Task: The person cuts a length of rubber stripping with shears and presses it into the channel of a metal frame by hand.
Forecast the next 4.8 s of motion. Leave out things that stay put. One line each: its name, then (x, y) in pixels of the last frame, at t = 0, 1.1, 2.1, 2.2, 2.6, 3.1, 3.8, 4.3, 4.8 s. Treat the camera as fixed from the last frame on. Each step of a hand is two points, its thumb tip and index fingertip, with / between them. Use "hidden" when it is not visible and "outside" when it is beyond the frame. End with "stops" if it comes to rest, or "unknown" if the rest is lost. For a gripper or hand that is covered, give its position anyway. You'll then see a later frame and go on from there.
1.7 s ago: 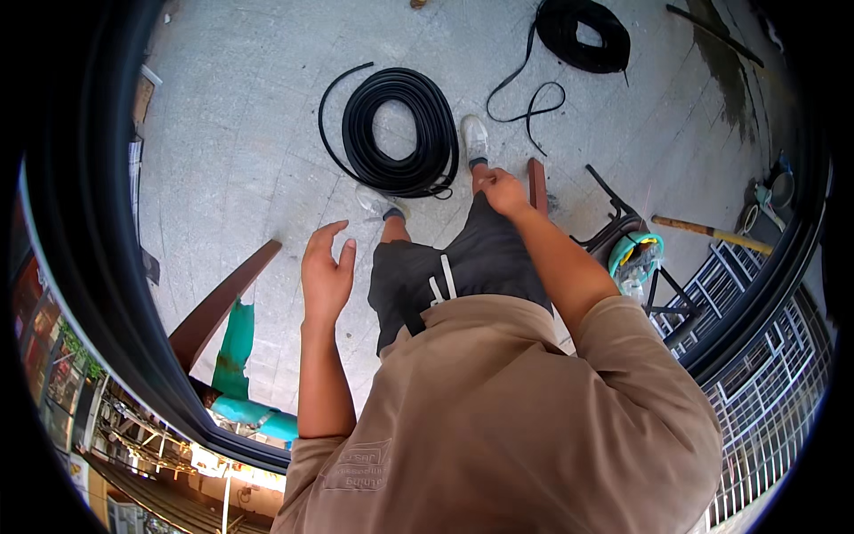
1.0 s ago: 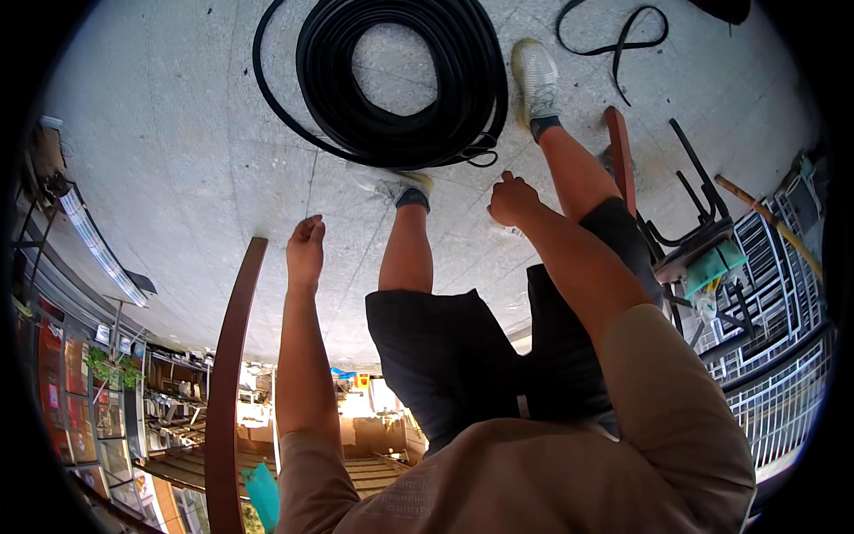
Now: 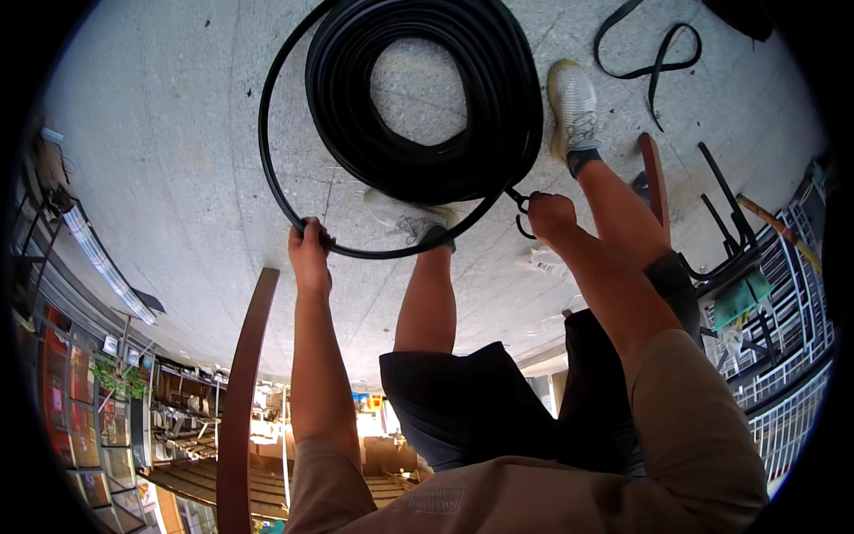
large black-handled shears: (519, 202) (666, 233) hidden hidden hidden hidden hidden hidden hidden
right hand: (538, 215)/(539, 210) (663, 282)/(643, 274) unknown

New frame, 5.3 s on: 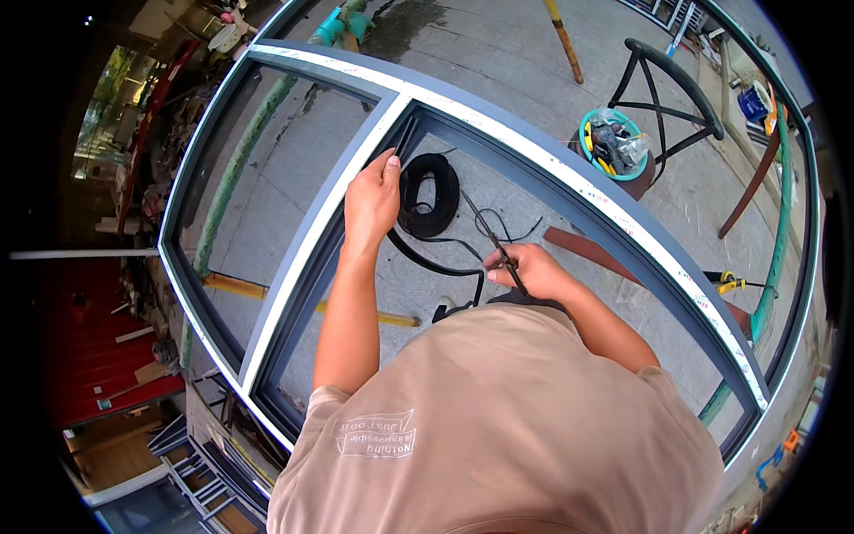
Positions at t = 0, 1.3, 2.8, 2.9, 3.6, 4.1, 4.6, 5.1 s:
black rubber sealing strip: (404, 248) (348, 294) (305, 336) (305, 338) (309, 331) (307, 322) (314, 323) (321, 314)
large black-handled shears: (498, 246) (367, 268) (328, 281) (330, 284) (345, 284) (331, 260) (338, 278) (349, 276)
left hand: (396, 156)/(388, 152) (356, 282)/(314, 256) (282, 338)/(317, 309) (281, 338)/(321, 315) (287, 331)/(326, 314) (288, 327)/(323, 308) (295, 327)/(326, 302) (306, 319)/(333, 299)
right hand: (488, 278)/(491, 267) (386, 316)/(386, 251) (362, 309)/(345, 253) (365, 311)/(349, 254) (382, 315)/(382, 258) (367, 294)/(365, 241) (374, 311)/(371, 253) (392, 307)/(388, 250)

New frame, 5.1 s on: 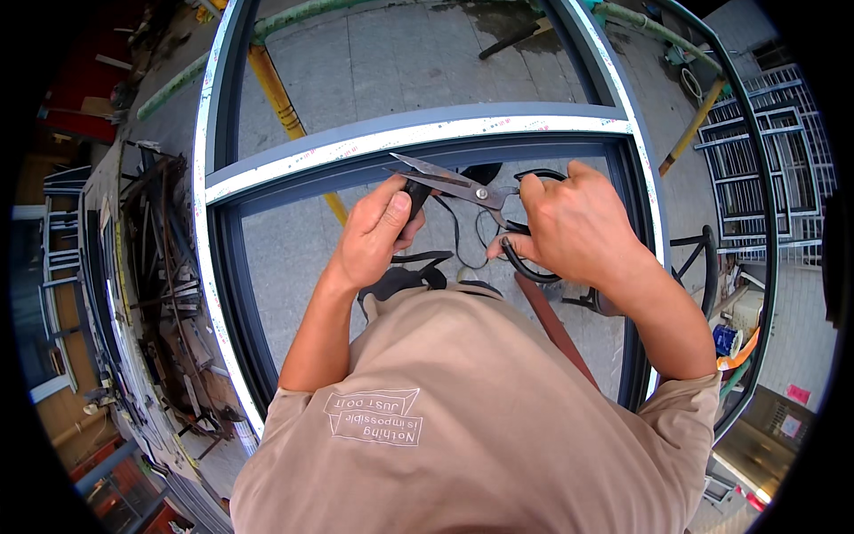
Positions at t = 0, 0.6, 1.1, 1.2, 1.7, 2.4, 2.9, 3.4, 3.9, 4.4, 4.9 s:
black rubber sealing strip: (415, 198) (410, 187) (415, 181) (407, 180) (404, 244) (389, 259) (392, 262) (436, 196) (475, 184) (456, 255) (435, 254)
large black-handled shears: (482, 194) (511, 150) (525, 168) (527, 171) (499, 217) (472, 252) (479, 249) (521, 176) (544, 175) (524, 237) (505, 253)
left hand: (406, 191)/(430, 193) (401, 194)/(432, 190) (410, 189)/(430, 186) (400, 188)/(423, 189) (387, 244)/(418, 250) (374, 256)/(409, 270) (380, 255)/(412, 278) (432, 195)/(463, 184) (478, 191)/(500, 178) (446, 267)/(451, 263) (430, 279)/(445, 274)
right hand: (495, 256)/(547, 214) (508, 215)/(559, 172) (528, 232)/(574, 182) (530, 234)/(577, 181) (526, 265)/(545, 192) (497, 290)/(521, 224) (506, 277)/(531, 226) (482, 233)/(522, 206) (519, 231)/(558, 204) (537, 294)/(560, 233) (520, 306)/(549, 247)

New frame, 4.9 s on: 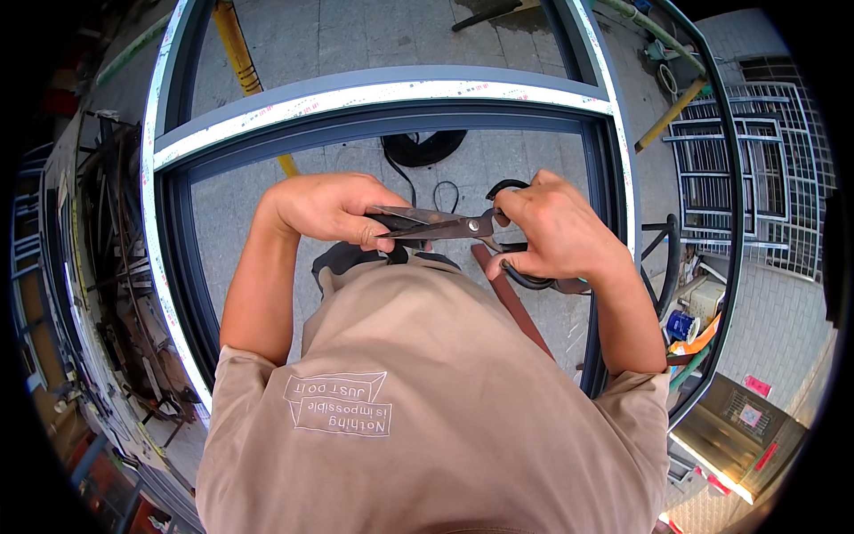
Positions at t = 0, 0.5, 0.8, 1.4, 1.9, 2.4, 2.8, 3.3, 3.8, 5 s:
black rubber sealing strip: (398, 224) (410, 222) (423, 186) (488, 136) (537, 131) (538, 110) (540, 121) (531, 110) (570, 126) (501, 111)
large black-handled shears: (472, 226) (486, 207) (508, 186) (537, 187) (547, 198) (542, 207) (556, 159) (555, 115) (635, 137) (550, 111)
left hand: (392, 252)/(408, 246) (404, 245)/(423, 238) (426, 212)/(448, 205) (509, 149)/(520, 113) (548, 167)/(552, 142) (526, 128)/(522, 118) (519, 131)/(510, 110) (503, 152)/(508, 130) (509, 138)/(537, 110) (471, 113)/(485, 95)
right hand: (488, 282)/(520, 222) (487, 260)/(523, 217) (482, 234)/(512, 209) (480, 205)/(496, 209) (504, 191)/(515, 193) (516, 202)/(514, 209) (536, 156)/(533, 165) (528, 127)/(542, 136) (612, 119)/(611, 137) (530, 110)/(555, 114)

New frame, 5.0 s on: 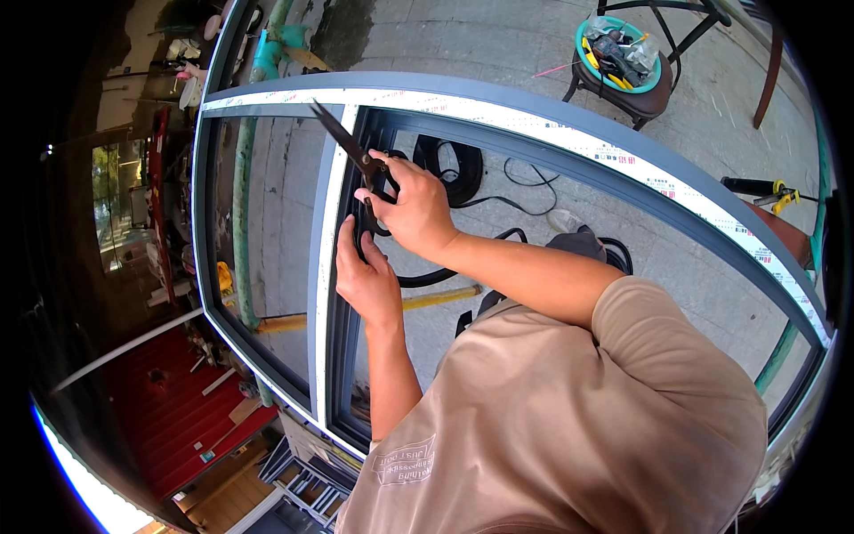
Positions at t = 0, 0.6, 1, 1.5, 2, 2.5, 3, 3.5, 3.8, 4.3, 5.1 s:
black rubber sealing strip: (363, 218) (369, 212) (387, 215) (372, 264) (378, 248) (362, 211) (361, 213) (363, 210) (363, 207) (369, 193) (369, 191)
large black-handled shears: (367, 164) (382, 158) (416, 165) (380, 232) (376, 198) (381, 163) (377, 160) (380, 170) (377, 181) (373, 172) (380, 159)
left hand: (364, 238)/(350, 222) (370, 237)/(354, 221) (414, 260)/(383, 237) (428, 282)/(412, 264) (399, 279)/(382, 261) (367, 234)/(349, 212) (363, 232)/(347, 213) (369, 230)/(347, 207) (369, 227)/(348, 203) (373, 214)/(355, 188) (366, 215)/(353, 190)
right hand: (360, 194)/(374, 153) (369, 190)/(380, 159) (382, 206)/(389, 174) (372, 271)/(369, 250) (371, 232)/(369, 198) (379, 193)/(383, 158) (380, 192)/(385, 159) (383, 199)/(382, 160) (383, 208)/(378, 165) (383, 202)/(380, 156) (377, 199)/(380, 156)

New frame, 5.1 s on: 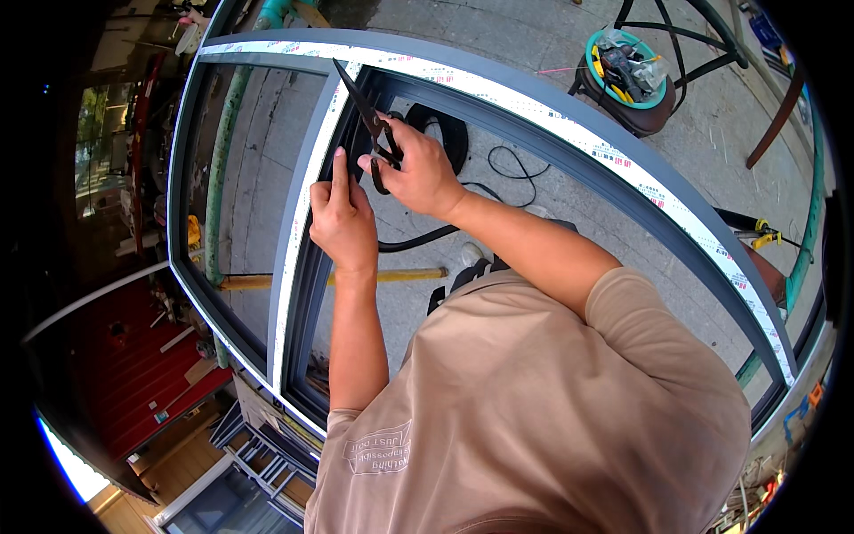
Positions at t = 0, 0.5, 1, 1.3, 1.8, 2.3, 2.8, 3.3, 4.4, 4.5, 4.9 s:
large black-handled shears: (372, 123) (363, 132) (357, 131) (366, 126) (354, 126) (351, 128) (348, 126) (356, 132) stops

